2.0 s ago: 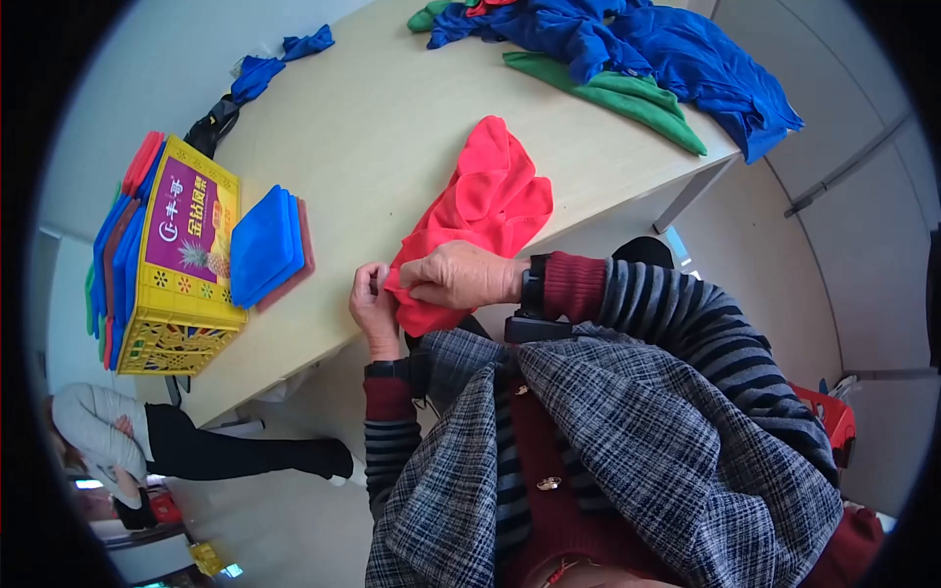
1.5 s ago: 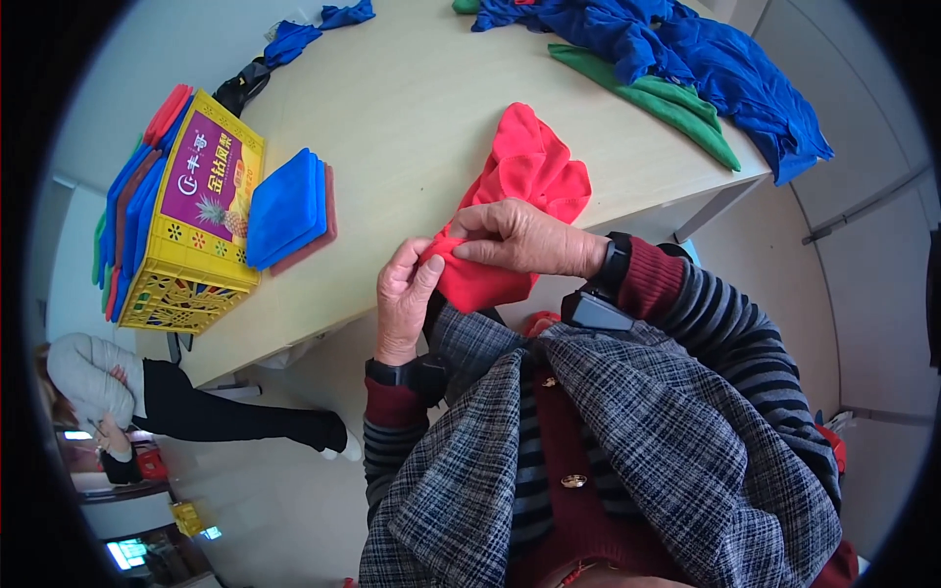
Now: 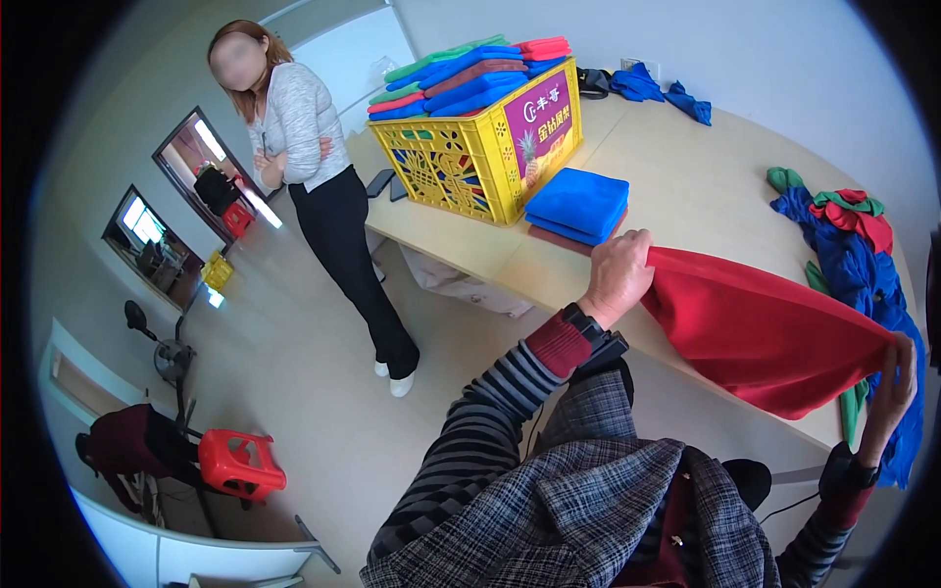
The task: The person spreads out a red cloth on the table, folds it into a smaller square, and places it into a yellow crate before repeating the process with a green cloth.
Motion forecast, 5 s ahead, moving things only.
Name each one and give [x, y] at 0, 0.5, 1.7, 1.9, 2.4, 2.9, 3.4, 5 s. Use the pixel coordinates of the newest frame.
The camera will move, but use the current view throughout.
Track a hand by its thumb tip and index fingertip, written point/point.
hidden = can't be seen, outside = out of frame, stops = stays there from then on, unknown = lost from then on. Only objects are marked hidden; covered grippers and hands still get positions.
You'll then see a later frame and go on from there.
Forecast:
red cloth: [765, 332] [757, 329] [764, 254] [731, 300] [717, 322] [714, 345] [709, 355] [762, 293]
left hand: [641, 257]/[641, 251] [618, 253]/[617, 245] [573, 180]/[573, 176] [561, 257]/[565, 251] [552, 277]/[561, 270] [709, 299]/[731, 279] [701, 315]/[740, 288] [653, 240]/[649, 225]
right hand: [892, 350]/[893, 335] [919, 370]/[924, 348] [923, 369]/[922, 363] [869, 415]/[867, 408] [843, 411]/[841, 406] [731, 319]/[731, 305] [721, 330]/[720, 295] [875, 254]/[871, 244]

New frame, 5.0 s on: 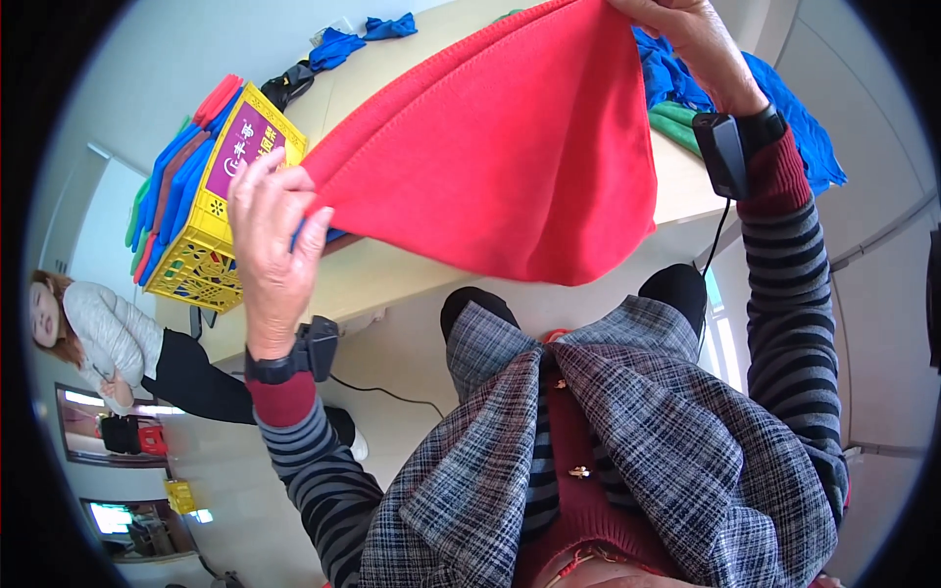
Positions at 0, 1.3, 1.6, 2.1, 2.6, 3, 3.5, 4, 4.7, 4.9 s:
red cloth: [507, 147] [526, 110] [504, 67] [525, 166] [527, 179] [522, 181] [518, 188] stops
left hand: [337, 211]/[319, 205] [356, 49]/[353, 46] [369, 48]/[371, 40] [467, 267]/[472, 246] [456, 281]/[454, 274] [443, 284]/[443, 276] [431, 283]/[433, 275] [564, 164]/[562, 134] [557, 126]/[541, 103] [544, 142]/[529, 115]
right hand: [606, 8]/[593, 3] [670, 11]/[665, 11] [621, 91]/[623, 77] [472, 259]/[472, 250] [602, 227]/[603, 197] [625, 213]/[629, 193] [570, 208]/[576, 189] [568, 224]/[577, 187] [576, 226]/[589, 190] [577, 230]/[588, 194]

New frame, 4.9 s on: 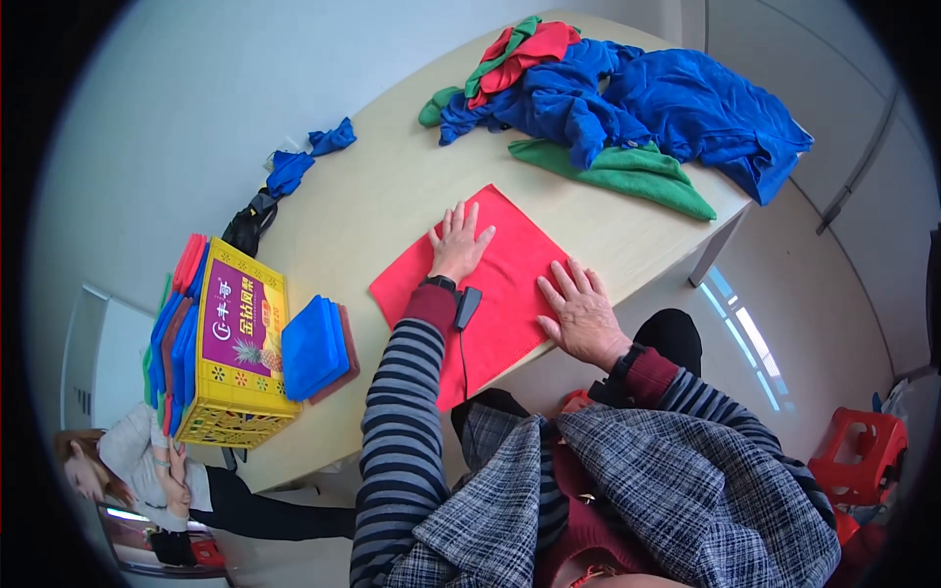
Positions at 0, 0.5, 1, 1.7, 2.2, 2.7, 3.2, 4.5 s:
left hand: [492, 231]/[471, 205] [456, 280]/[438, 252] [418, 268]/[402, 247] [463, 354]/[442, 322] [466, 353]/[441, 328] [454, 362]/[431, 336] [444, 322]/[422, 297] unknown
right hand: [541, 321]/[543, 279] [500, 339]/[493, 298] unknown

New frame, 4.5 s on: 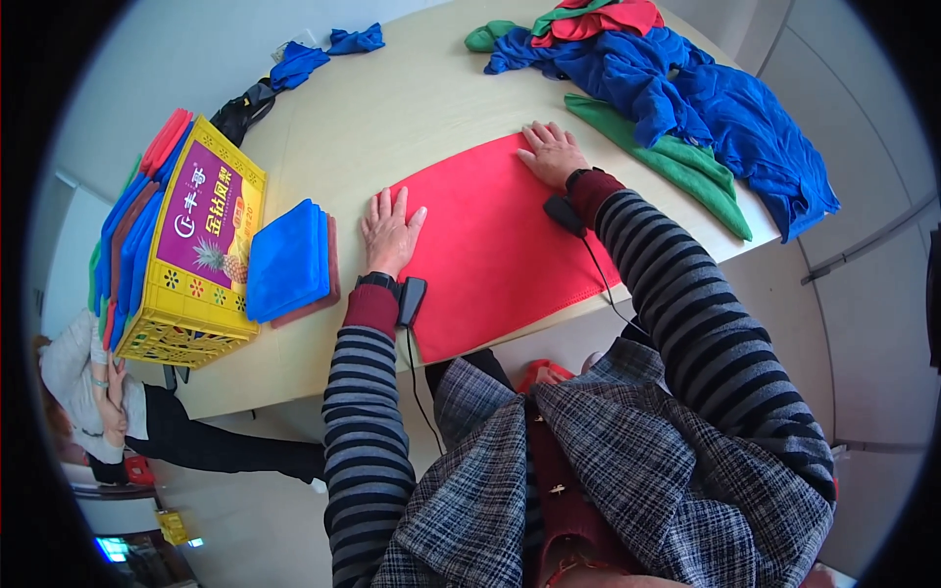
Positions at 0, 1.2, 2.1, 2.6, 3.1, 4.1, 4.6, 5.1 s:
red cloth: [493, 244] [493, 244] [501, 283] [487, 249] [495, 253] [497, 262] stops
right hand: [518, 153]/[526, 130] [580, 258]/[583, 216] [620, 272]/[612, 264] [564, 192]/[569, 183] [596, 240]/[600, 216] [497, 301]/[495, 252] [550, 251]/[558, 211] [546, 244]/[555, 204]

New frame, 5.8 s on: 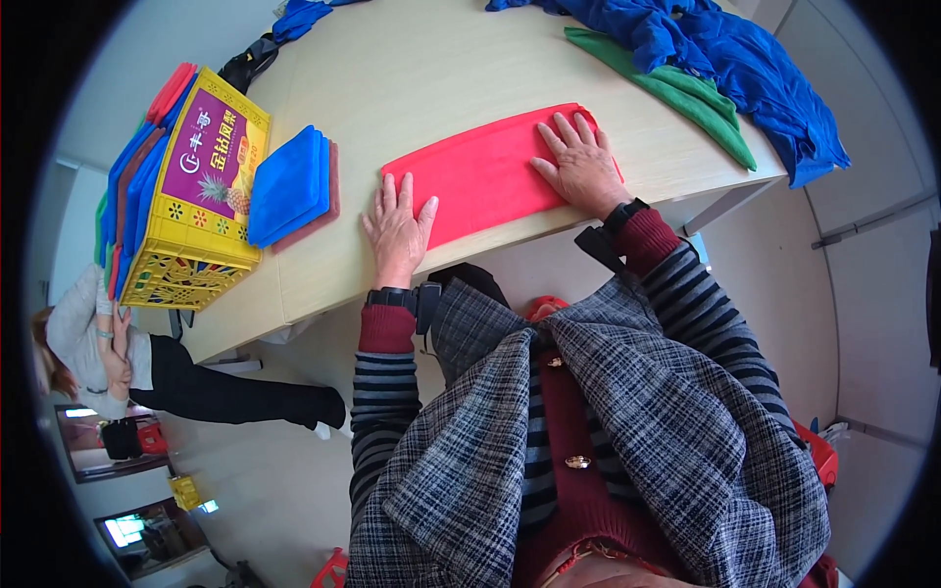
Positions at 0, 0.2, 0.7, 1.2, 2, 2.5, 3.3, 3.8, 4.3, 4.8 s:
red cloth: [493, 173] [493, 173] [493, 173] [493, 173] [493, 173] [493, 173] [491, 169] [469, 186] [518, 162] [519, 156]

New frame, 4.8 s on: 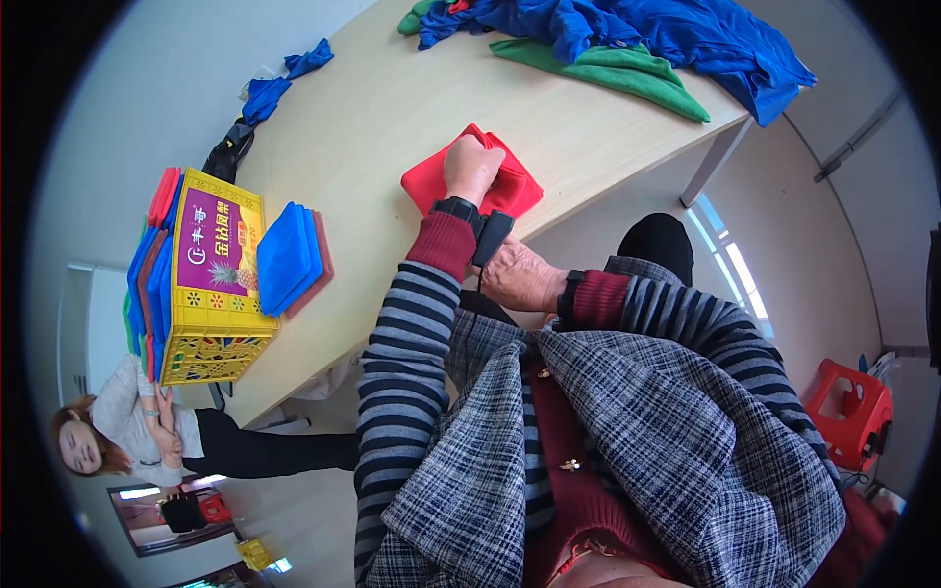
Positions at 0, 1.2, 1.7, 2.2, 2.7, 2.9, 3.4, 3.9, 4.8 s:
left hand: [496, 151]/[488, 164] [477, 213]/[455, 182] [428, 200]/[403, 183] [470, 238]/[459, 212] [460, 231]/[454, 209] [459, 236]/[454, 208] [456, 262]/[450, 228] [466, 197]/[437, 172] [447, 251]/[433, 229]
right hand: [481, 288]/[465, 258] [439, 207]/[436, 178] unknown

